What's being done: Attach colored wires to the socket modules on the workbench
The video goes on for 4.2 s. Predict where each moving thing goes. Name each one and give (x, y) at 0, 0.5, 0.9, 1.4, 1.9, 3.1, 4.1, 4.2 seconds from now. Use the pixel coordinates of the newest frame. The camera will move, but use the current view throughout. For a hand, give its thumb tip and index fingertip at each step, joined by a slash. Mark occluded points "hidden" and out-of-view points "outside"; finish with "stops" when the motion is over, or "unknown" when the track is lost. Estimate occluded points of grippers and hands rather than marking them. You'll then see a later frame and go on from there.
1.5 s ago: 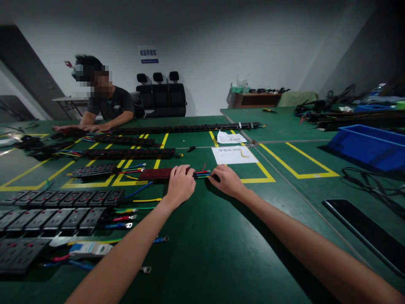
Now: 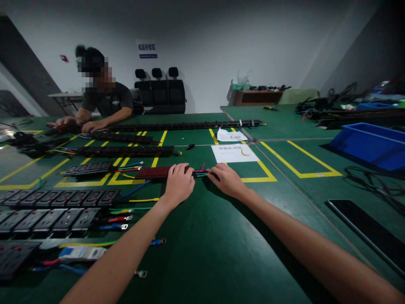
right hand: (209, 176)/(210, 177) (209, 174)/(210, 175) (211, 172)/(209, 169) (216, 172)/(211, 172) (215, 172)/(210, 171) stops

